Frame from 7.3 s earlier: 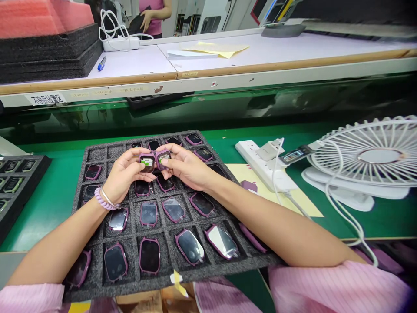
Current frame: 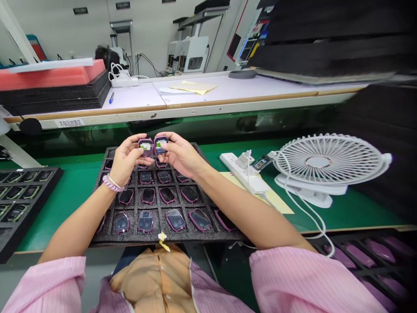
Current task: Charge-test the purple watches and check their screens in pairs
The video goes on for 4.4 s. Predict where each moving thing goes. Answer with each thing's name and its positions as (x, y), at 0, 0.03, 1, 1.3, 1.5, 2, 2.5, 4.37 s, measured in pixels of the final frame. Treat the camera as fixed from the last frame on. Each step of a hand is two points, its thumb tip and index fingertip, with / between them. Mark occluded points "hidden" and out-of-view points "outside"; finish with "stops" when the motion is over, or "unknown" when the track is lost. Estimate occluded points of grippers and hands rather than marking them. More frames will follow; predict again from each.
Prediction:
purple smartwatch: (145, 147) (145, 144) (142, 88) (142, 88) (140, 88) (142, 88) (142, 91) (78, 97)
purple smartwatch: (161, 145) (161, 143) (169, 88) (169, 86) (169, 86) (166, 89) (167, 90) (145, 110)
left hand: (145, 150)/(145, 136) (144, 146)/(144, 132) (148, 101)/(141, 72) (152, 100)/(141, 73) (153, 98)/(140, 74) (149, 103)/(142, 74) (151, 95)/(143, 79) (86, 103)/(82, 94)
right hand: (158, 145)/(158, 137) (158, 138)/(158, 134) (164, 99)/(161, 70) (164, 98)/(161, 68) (162, 96)/(161, 70) (163, 97)/(157, 73) (164, 99)/(158, 75) (143, 95)/(143, 99)

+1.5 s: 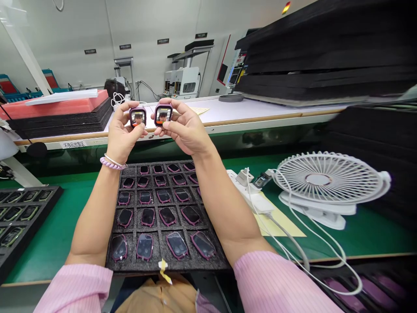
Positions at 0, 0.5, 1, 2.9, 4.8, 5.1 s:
purple smartwatch: (137, 118) (139, 118) (139, 120) (86, 126) (115, 171) (115, 171)
purple smartwatch: (163, 116) (160, 118) (161, 119) (142, 135) (130, 170) (130, 170)
purple smartwatch: (144, 170) (144, 170) (144, 170) (144, 170) (141, 183) (140, 183)
purple smartwatch: (158, 169) (158, 169) (158, 169) (158, 169) (155, 181) (150, 184)
left hand: (149, 125)/(138, 105) (146, 129)/(140, 106) (148, 122)/(141, 110) (90, 130)/(88, 123) (149, 180)/(139, 183) (145, 187)/(144, 178)
right hand: (157, 124)/(156, 102) (157, 125)/(152, 105) (159, 126)/(153, 106) (139, 124)/(140, 125) (155, 177)/(152, 174) (149, 185)/(150, 176)

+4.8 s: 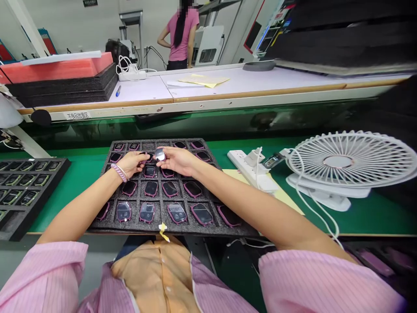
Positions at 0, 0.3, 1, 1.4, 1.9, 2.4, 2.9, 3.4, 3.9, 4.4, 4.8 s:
left hand: (154, 155)/(144, 157) (149, 162)/(149, 153) (148, 160)/(147, 149) (149, 162)/(149, 150) (148, 162)/(148, 149) (149, 162)/(149, 150) (150, 162)/(149, 149) (150, 161)/(149, 149) (151, 162)/(150, 151) (149, 154)/(149, 150) (153, 159)/(151, 153)
right hand: (160, 152)/(157, 150) (153, 159)/(155, 152) (160, 160)/(152, 150) (159, 161)/(153, 152) (160, 162)/(154, 152) (160, 162)/(153, 152) (160, 162)/(154, 152) (161, 160)/(154, 152) (160, 163)/(154, 153) (164, 160)/(159, 151) (163, 163)/(159, 152)

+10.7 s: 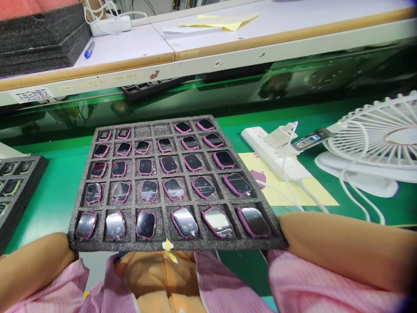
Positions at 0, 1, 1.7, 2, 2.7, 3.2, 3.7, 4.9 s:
purple smartwatch: hidden hidden (130, 136) (138, 138) (145, 142) (145, 144) (137, 111) outside
purple smartwatch: hidden hidden (209, 115) (165, 136) (169, 140) (167, 140) (166, 102) hidden

